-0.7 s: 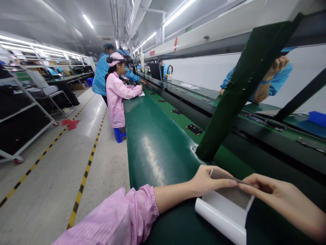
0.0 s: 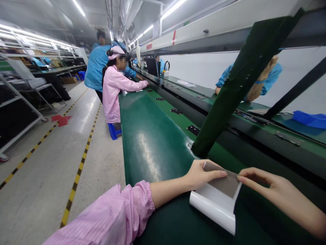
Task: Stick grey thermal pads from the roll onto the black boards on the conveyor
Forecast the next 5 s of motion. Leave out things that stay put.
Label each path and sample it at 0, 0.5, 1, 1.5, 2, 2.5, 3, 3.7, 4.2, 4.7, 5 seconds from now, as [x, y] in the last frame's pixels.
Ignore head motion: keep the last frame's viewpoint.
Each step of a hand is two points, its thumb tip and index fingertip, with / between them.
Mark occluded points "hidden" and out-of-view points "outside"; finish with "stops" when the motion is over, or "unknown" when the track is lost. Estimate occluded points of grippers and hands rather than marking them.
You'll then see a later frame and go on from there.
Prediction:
grey thermal pad sheet with curled white backing: [216, 195] [216, 194] [218, 194] [220, 203] [224, 206] [223, 205] [214, 181] [209, 179] [221, 193] stops
left hand: [229, 174]/[223, 172] [228, 174]/[223, 172] [228, 172]/[221, 171] [235, 186]/[228, 184] [238, 190]/[232, 188] [238, 190]/[232, 188] [218, 162]/[215, 163] [213, 159]/[211, 160] [228, 171]/[223, 173] stops
right hand: [237, 175]/[237, 180] [240, 175]/[240, 179] [239, 173]/[240, 178] [230, 151]/[229, 154] [222, 148]/[222, 150] [226, 154]/[229, 153] [231, 154]/[231, 159] [222, 152]/[229, 157] [214, 134]/[214, 136] [211, 135]/[211, 137] [213, 138]/[214, 137]

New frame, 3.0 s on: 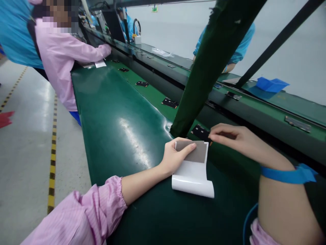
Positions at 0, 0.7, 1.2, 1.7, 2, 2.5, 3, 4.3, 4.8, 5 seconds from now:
grey thermal pad sheet with curled white backing: [193, 167] [188, 164] [199, 177] [199, 178] [199, 177] [196, 177] [194, 172] [201, 181] [197, 176] [198, 175]
black board: [202, 133] [202, 133] [202, 133] [202, 133] [202, 133] [262, 174] outside outside stops
left hand: [197, 145]/[193, 145] [191, 143]/[189, 143] [206, 153]/[201, 154] [207, 153]/[201, 154] [207, 154]/[202, 154] [207, 155]/[199, 152] [206, 155]/[196, 149] [216, 165]/[202, 158] [208, 157]/[199, 153] [206, 155]/[199, 152]
right hand: [210, 136]/[210, 139] [201, 134]/[207, 137] [193, 111]/[192, 113] [189, 112]/[189, 115] [192, 115]/[192, 114] [251, 176]/[260, 173] [319, 197]/outside [254, 141]/[265, 133] [223, 140]/[221, 143] [218, 149]/[213, 150]

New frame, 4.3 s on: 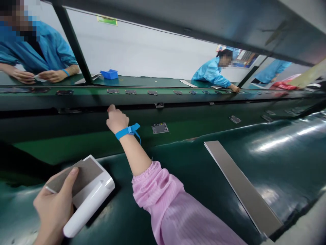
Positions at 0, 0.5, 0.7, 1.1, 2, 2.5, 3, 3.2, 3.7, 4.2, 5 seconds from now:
grey thermal pad sheet with curled white backing: [84, 191] [83, 190] [83, 188] [76, 193] [80, 193] [82, 191] [81, 192] [81, 193] [86, 189] [84, 190] [67, 188]
black board: outside outside outside outside outside outside [86, 142] [84, 142] [103, 128] [120, 136] hidden
left hand: [80, 169]/[72, 174] [72, 170]/[75, 170] [68, 171]/[73, 170] [65, 171]/[70, 170] [65, 174]/[72, 172] [73, 169]/[77, 170] [71, 170]/[77, 170] [71, 170]/[77, 170] [74, 169]/[78, 170] [74, 168]/[78, 169] [40, 180]/[50, 177]
right hand: [107, 122]/[108, 113] [86, 141]/[91, 142] [69, 158]/[78, 158] [61, 168]/[74, 165] [43, 144]/[57, 141] [62, 138]/[64, 141] [73, 140]/[74, 136] [76, 139]/[78, 134] [100, 124]/[97, 120] [95, 137]/[100, 138] [41, 171]/[71, 165]

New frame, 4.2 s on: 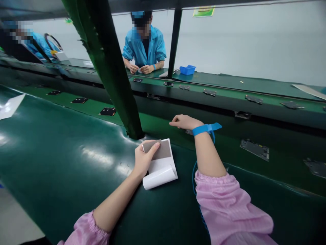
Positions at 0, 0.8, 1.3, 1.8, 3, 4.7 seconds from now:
grey thermal pad sheet with curled white backing: [159, 163] [153, 154] [154, 150] [154, 143] [166, 160] [106, 150]
left hand: [159, 143]/[157, 144] [144, 140]/[145, 140] [146, 141]/[147, 139] [142, 144]/[149, 136] [162, 159]/[164, 159] [101, 149]/[109, 141]
right hand: [170, 124]/[173, 126] [148, 135]/[156, 138] [141, 133]/[155, 138] [145, 138]/[154, 135] [155, 119]/[159, 122] unknown

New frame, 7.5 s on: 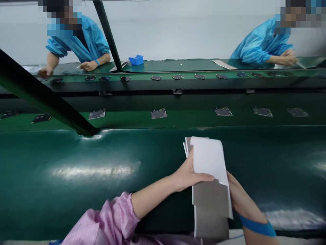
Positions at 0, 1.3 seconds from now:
grey thermal pad sheet with curled white backing: [210, 177] [180, 164]
stack of long grey thermal pad strips: [209, 221] [169, 157]
left hand: [218, 179]/[206, 144] [168, 193]/[167, 181]
right hand: [210, 169]/[206, 163] [182, 145]/[187, 149]

